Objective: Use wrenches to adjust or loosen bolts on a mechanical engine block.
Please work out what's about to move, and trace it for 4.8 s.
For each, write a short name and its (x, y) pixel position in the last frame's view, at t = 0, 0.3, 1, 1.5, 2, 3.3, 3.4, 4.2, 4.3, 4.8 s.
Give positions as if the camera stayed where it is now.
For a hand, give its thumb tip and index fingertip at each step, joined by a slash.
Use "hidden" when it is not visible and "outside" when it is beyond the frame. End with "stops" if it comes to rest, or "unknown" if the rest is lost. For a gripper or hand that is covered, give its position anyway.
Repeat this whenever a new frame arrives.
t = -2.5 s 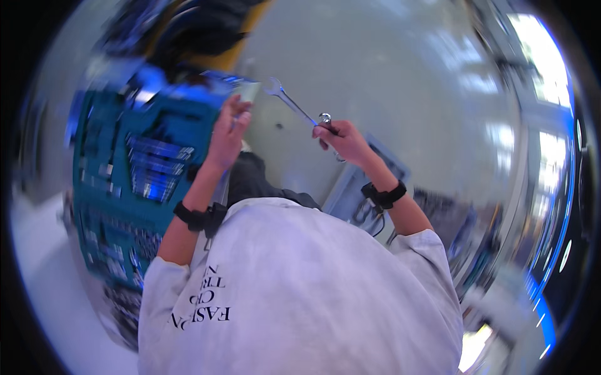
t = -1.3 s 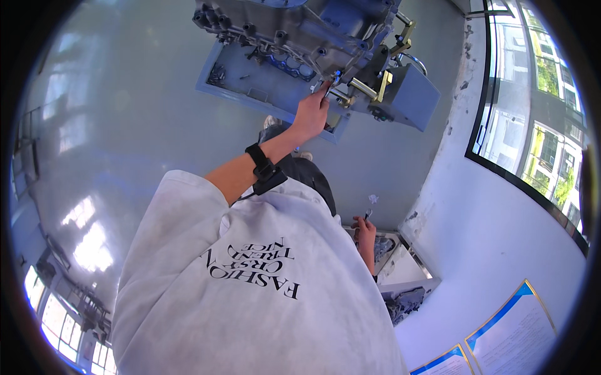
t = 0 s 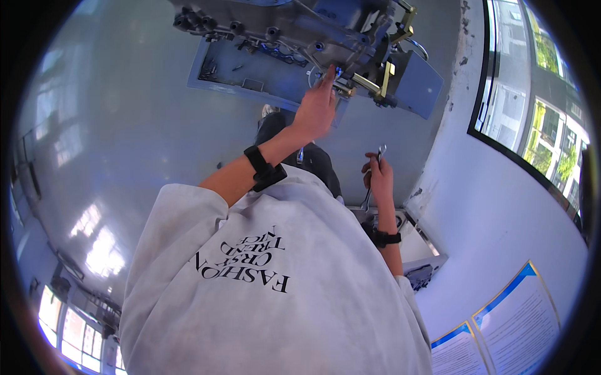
silver combination wrench: (317, 111) (309, 113) (293, 106) (288, 107) (302, 115) (314, 111) (310, 110) (312, 111) (310, 112) (306, 106)
silver combination wrench: (373, 176) (365, 141) (360, 130) (351, 119) (360, 107) (413, 80) (408, 76) (419, 94) (408, 111) (389, 123)
left hand: (334, 92)/(333, 69) (325, 87)/(325, 64) (317, 82)/(317, 63) (313, 79)/(315, 62) (324, 84)/(323, 70) (329, 86)/(326, 68) (327, 87)/(323, 69) (326, 84)/(323, 68) (325, 83)/(321, 67) (325, 79)/(323, 64)
right hand: (376, 157)/(368, 156) (372, 120)/(366, 115) (362, 107)/(354, 104) (352, 107)/(351, 104) (358, 98)/(359, 94) (420, 79)/(408, 76) (410, 70)/(402, 71) (424, 94)/(416, 94) (416, 108)/(411, 105) (386, 126)/(387, 119)

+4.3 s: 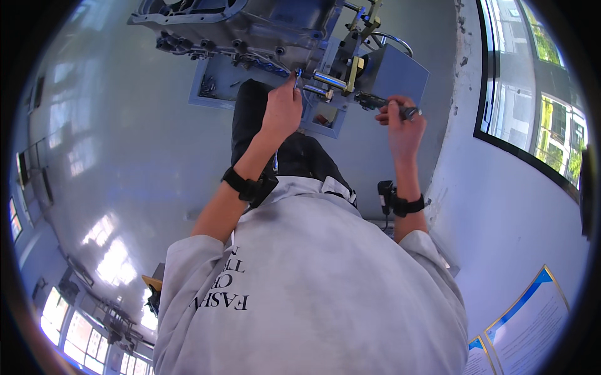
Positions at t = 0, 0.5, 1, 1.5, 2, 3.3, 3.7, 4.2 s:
silver combination wrench: (285, 118) (280, 112) (272, 121) (279, 101) (275, 111) (285, 107) stops
silver combination wrench: (387, 106) (363, 120) (395, 141) (375, 121) (350, 106) (364, 103) (352, 100) (361, 104)
left hand: (295, 88)/(293, 73) (296, 83)/(295, 70) (287, 94)/(291, 81) (298, 71)/(299, 61) (295, 79)/(293, 73) (298, 77)/(296, 64) stops
right hand: (395, 101)/(389, 99) (360, 123)/(361, 115) (396, 166)/(400, 152) (371, 106)/(364, 104) (359, 85)/(345, 93) (368, 86)/(359, 103) (357, 80)/(350, 97) (356, 81)/(365, 93)

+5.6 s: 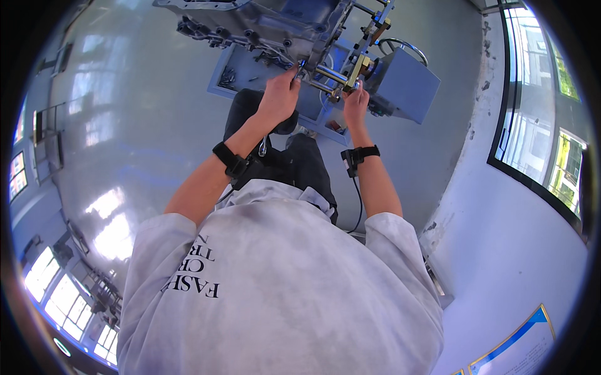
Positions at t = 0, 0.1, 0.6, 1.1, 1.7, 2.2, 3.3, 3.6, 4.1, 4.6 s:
silver combination wrench: (356, 97) (357, 96) (353, 103) (333, 121) (367, 106) (352, 99) (355, 104) (347, 100) (326, 117) (357, 110)
right hand: (361, 81)/(349, 94) (360, 78)/(349, 92) (360, 86)/(349, 99) (355, 90)/(345, 105) (377, 86)/(366, 103) (358, 81)/(350, 95) (364, 88)/(353, 105) (354, 82)/(344, 98) (340, 83)/(343, 96) (367, 88)/(360, 106)

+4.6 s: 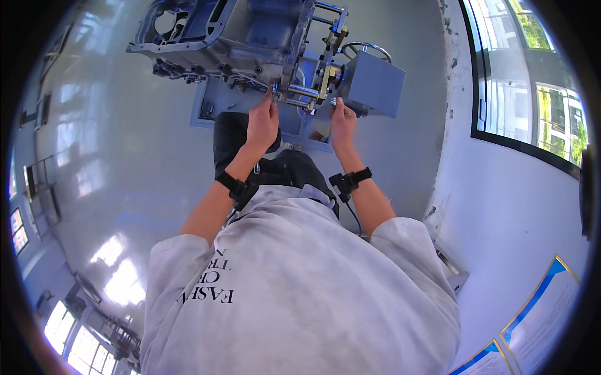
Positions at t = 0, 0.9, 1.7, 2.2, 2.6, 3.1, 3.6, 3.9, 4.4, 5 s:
silver combination wrench: (336, 119) (317, 133) (330, 115) (322, 116) (316, 133) (341, 121) (332, 116) (325, 112) (308, 131) (331, 116)
right hand: (341, 97)/(338, 115) (327, 102)/(325, 115) (331, 93)/(328, 112) (327, 95)/(317, 111) (328, 99)/(321, 115) (347, 97)/(337, 113) (334, 98)/(331, 115) (326, 92)/(319, 110) (318, 99)/(320, 113) (335, 98)/(329, 115)

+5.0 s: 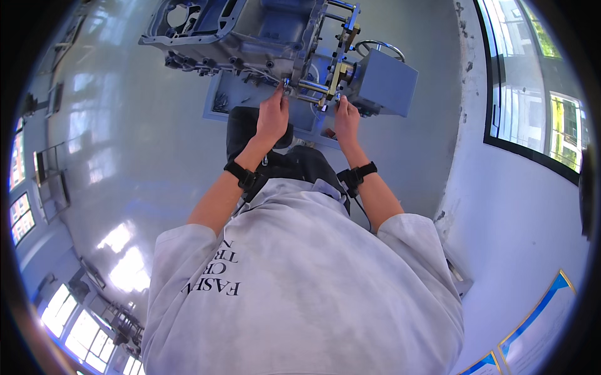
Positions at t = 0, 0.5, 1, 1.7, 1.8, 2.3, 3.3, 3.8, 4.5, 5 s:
silver combination wrench: (342, 113) (337, 111) (336, 120) (342, 108) (340, 108) (333, 116) (346, 113) (335, 113) (353, 123) (343, 117)
right hand: (346, 95)/(340, 112) (340, 92)/(329, 106) (337, 94)/(341, 105) (344, 90)/(338, 110) (343, 88)/(334, 107) (341, 96)/(326, 108) (351, 99)/(343, 115) (340, 94)/(328, 109) (359, 102)/(349, 117) (345, 102)/(337, 117)

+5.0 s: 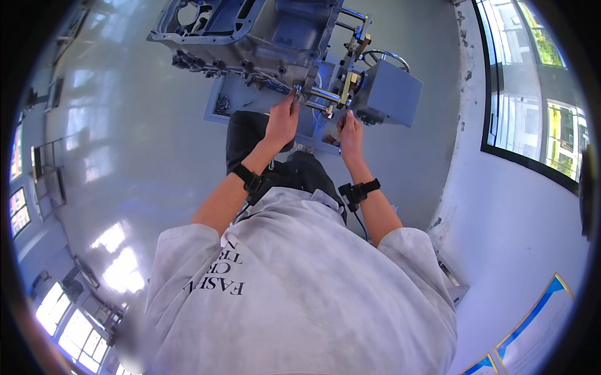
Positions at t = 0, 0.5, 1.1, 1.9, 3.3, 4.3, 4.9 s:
silver combination wrench: (348, 125) (344, 124) (333, 136) (339, 143) (341, 120) (352, 135) (333, 129)
right hand: (351, 109)/(343, 124) (349, 109)/(340, 124) (342, 109)/(338, 122) (340, 114)/(345, 123) (346, 103)/(333, 115) (357, 109)/(353, 126) (343, 108)/(335, 125)

